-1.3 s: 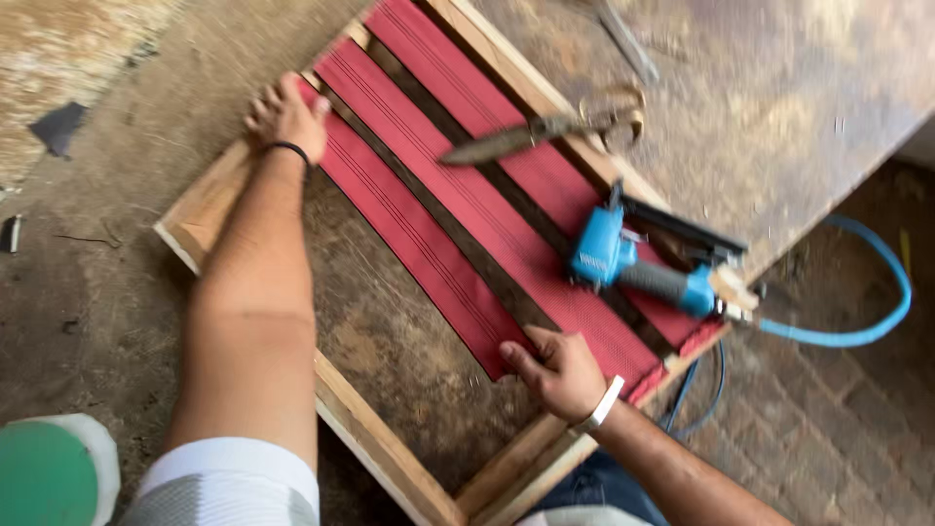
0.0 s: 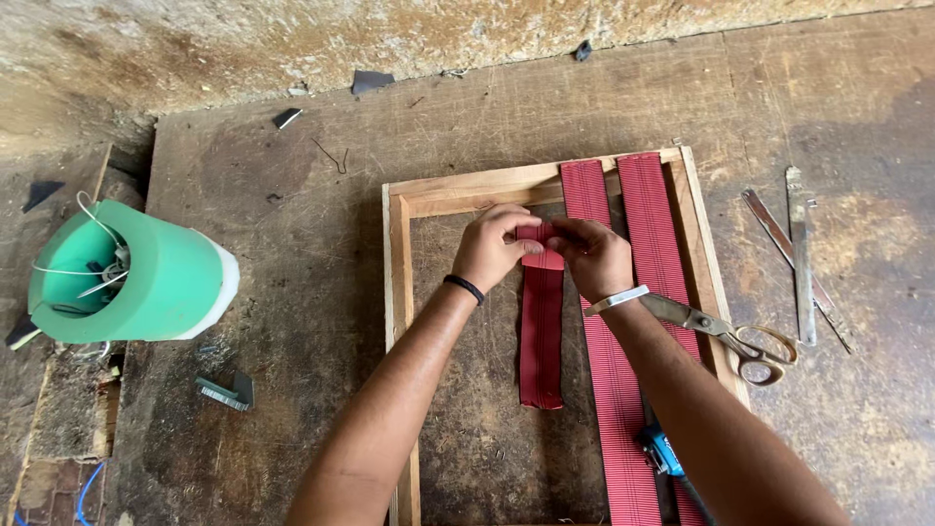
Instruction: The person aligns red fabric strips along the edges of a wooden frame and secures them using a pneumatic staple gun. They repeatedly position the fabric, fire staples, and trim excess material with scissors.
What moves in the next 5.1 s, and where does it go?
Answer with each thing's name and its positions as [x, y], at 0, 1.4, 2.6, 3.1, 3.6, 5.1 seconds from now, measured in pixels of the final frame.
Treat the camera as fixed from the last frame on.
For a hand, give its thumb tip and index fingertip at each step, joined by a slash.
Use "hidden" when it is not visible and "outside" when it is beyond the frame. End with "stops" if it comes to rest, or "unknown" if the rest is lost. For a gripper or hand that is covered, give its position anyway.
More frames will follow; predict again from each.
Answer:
red webbing strip: [542, 314] [532, 288] [519, 285] [522, 287] [518, 288] [564, 333]
blue pneumatic staple gun: [665, 453] [709, 477] [543, 177] [530, 182] [513, 182] [737, 521]
left hand: [539, 245]/[534, 224] [526, 171]/[523, 175] [526, 174]/[522, 171] [506, 182]/[506, 137] [498, 179]/[483, 140] [588, 401]/[601, 398]
right hand: [551, 242]/[555, 221] [692, 514]/[732, 463] [549, 187]/[553, 193] [535, 191]/[542, 196] [518, 192]/[525, 196] outside/[639, 494]

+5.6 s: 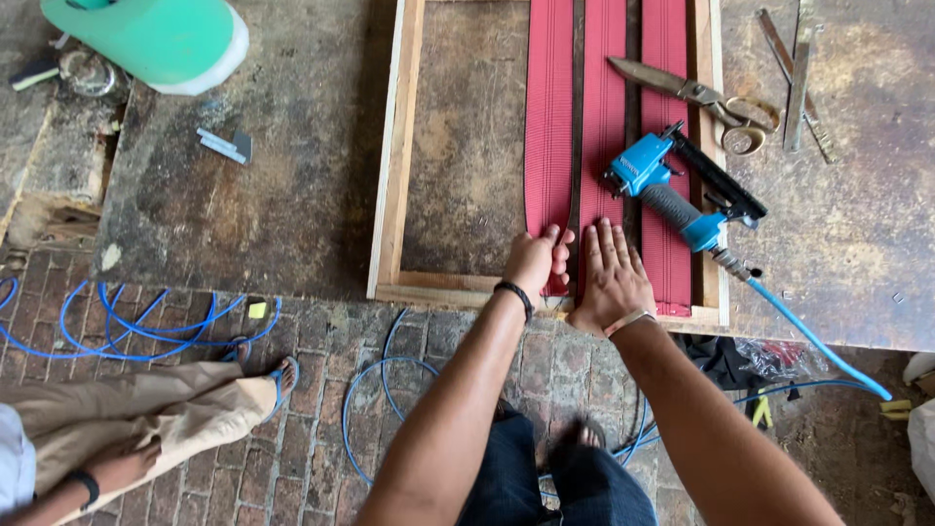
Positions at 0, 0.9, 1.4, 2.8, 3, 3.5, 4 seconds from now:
red webbing strip: [549, 124] [541, 201] [522, 207] [523, 154] [513, 160] [528, 144] [530, 164]
blue pneumatic staple gun: [678, 193] [678, 193] [678, 193] [678, 193] [654, 177] [662, 195] [611, 365]
left hand: [555, 224]/[571, 242] [544, 302]/[558, 325] [553, 304]/[560, 326] [565, 320]/[559, 336] [566, 330]/[561, 346] [562, 323]/[557, 337] [570, 319]/[564, 335]
right hand: [573, 302]/[598, 221] [577, 303]/[591, 209] [585, 298]/[585, 207] [583, 312]/[595, 222] [635, 213]/[654, 169] [641, 229]/[684, 170] [601, 376]/[608, 385]

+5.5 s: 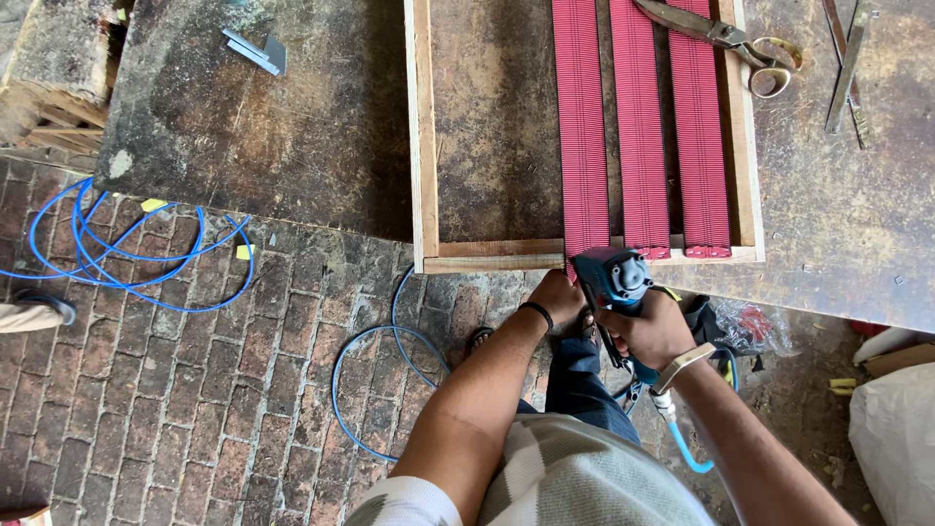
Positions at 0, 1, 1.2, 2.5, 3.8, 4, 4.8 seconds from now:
red webbing strip: [581, 124] [613, 127] [625, 108] [600, 118] [597, 132] [590, 130] [578, 143]
blue pneumatic staple gun: [617, 304] [703, 203] [687, 200] [676, 212] stops
large brass-handled scissors: [725, 35] [725, 35] [725, 35] [639, 293] [641, 313] [626, 314] [581, 132]
left hand: [588, 282]/[580, 301] [527, 309]/[511, 318] [519, 305]/[508, 309] [510, 306]/[503, 309] [514, 306]/[514, 313] [513, 306]/[508, 305] [518, 352]/[519, 356]
right hand: [603, 316]/[613, 330] [660, 241]/[653, 200] [669, 200]/[674, 192] [630, 305]/[628, 305] [621, 319]/[630, 312] [596, 313]/[606, 313] [574, 149]/[569, 127]

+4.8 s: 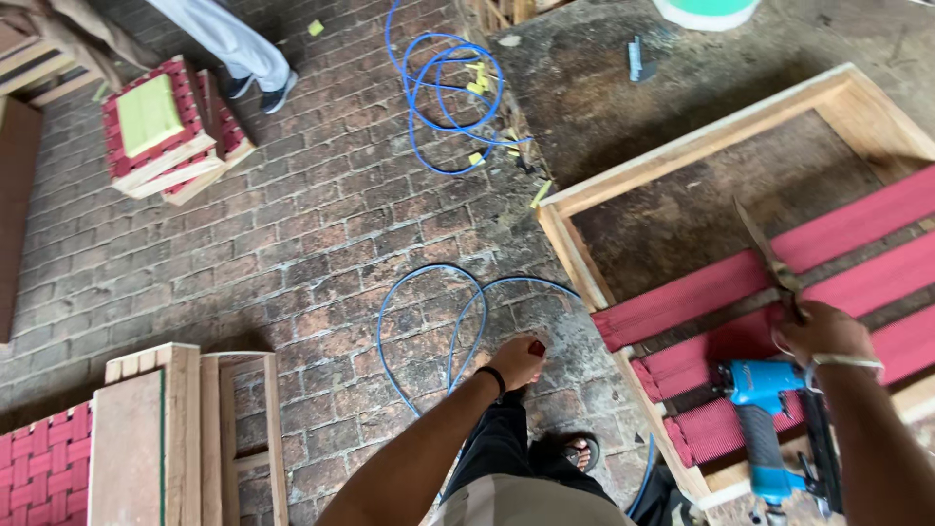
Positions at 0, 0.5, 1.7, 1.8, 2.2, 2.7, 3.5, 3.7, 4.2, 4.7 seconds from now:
blue pneumatic staple gun: [777, 427] [777, 427] [650, 430] [644, 417] [632, 397] [626, 379] [651, 413] [643, 402] [640, 391] outside
large brass-handled scissors: [783, 278] [818, 303] stops
small red webbing offcut: [536, 349] [571, 333] hidden hidden hidden [674, 298] [673, 300] [674, 304] [669, 303] [660, 307]
left hand: [548, 361]/[544, 365] [570, 339]/[585, 321] [653, 357]/[658, 359] [649, 355]/[653, 355] [645, 358]/[649, 357] [683, 316]/[688, 319] [685, 313]/[687, 314] [682, 316]/[686, 317] [677, 311]/[682, 315] [666, 319]/[671, 319]
right hand: [770, 323]/[790, 310] [766, 420]/[816, 412] [633, 433]/[636, 440] [626, 418]/[628, 427] [619, 402]/[618, 413] [617, 380]/[621, 384] [642, 405]/[638, 424] [635, 395]/[633, 406] [623, 381]/[623, 398] outside

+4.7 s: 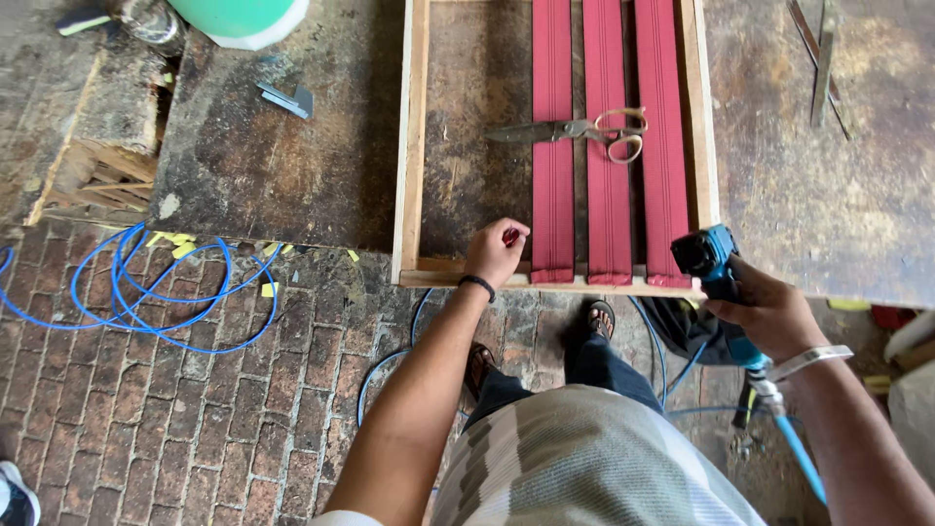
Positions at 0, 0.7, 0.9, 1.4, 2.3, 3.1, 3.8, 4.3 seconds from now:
blue pneumatic staple gun: [725, 289] [735, 162] [741, 154] [726, 166] [780, 145] stops
small red webbing offcut: [510, 235] [531, 237] [531, 245] [529, 241] [526, 241] [527, 242] [582, 252] [549, 251]
left hand: [523, 237]/[525, 233] [547, 232]/[542, 227] [544, 241]/[541, 238] [540, 239]/[538, 239] [537, 239]/[536, 238] [541, 243]/[536, 243] [575, 232]/[564, 222] [522, 239]/[533, 241]
right hand: [714, 305]/[723, 259] [723, 190]/[727, 149] [720, 172]/[730, 137] [694, 185]/[703, 151] [751, 93]/[750, 67] [786, 36]/[759, 30] [602, 234]/[589, 246] [567, 240]/[574, 258]

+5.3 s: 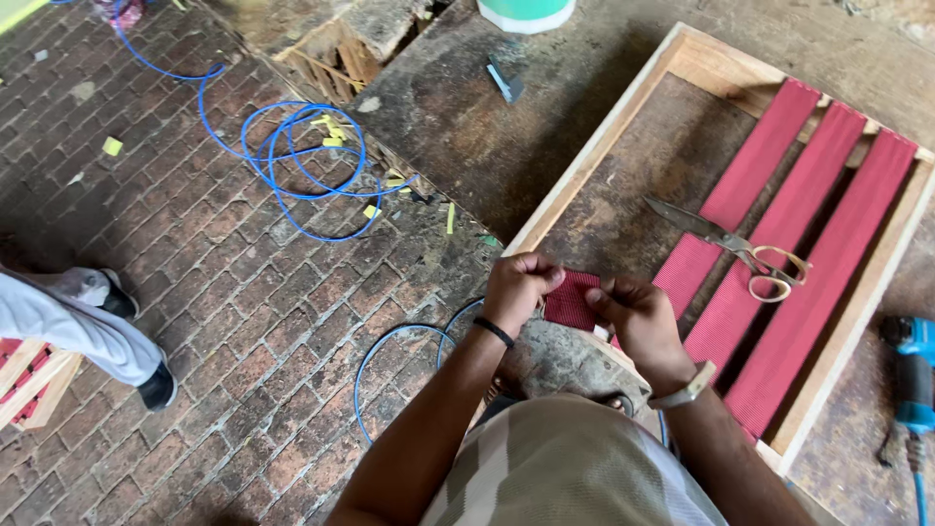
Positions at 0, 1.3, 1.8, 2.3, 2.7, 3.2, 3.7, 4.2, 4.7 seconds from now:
small red webbing offcut: [573, 300] [549, 328] [592, 291] [598, 298] [555, 300] [477, 318] [454, 338] [381, 332] [346, 314]
left hand: [560, 273]/[561, 275] [538, 291]/[551, 304] [570, 260]/[588, 264] [585, 261]/[588, 268] [538, 272]/[540, 277] [458, 299]/[464, 300] [441, 304]/[446, 307] [369, 310]/[374, 308] [326, 299]/[326, 296]
right hand: [592, 295]/[590, 302] [556, 320]/[557, 337] [603, 304]/[614, 324] [617, 288]/[625, 312] [592, 288]/[595, 310] [552, 307]/[559, 323] [455, 330]/[482, 326] [390, 335]/[408, 341] [337, 302]/[365, 300]

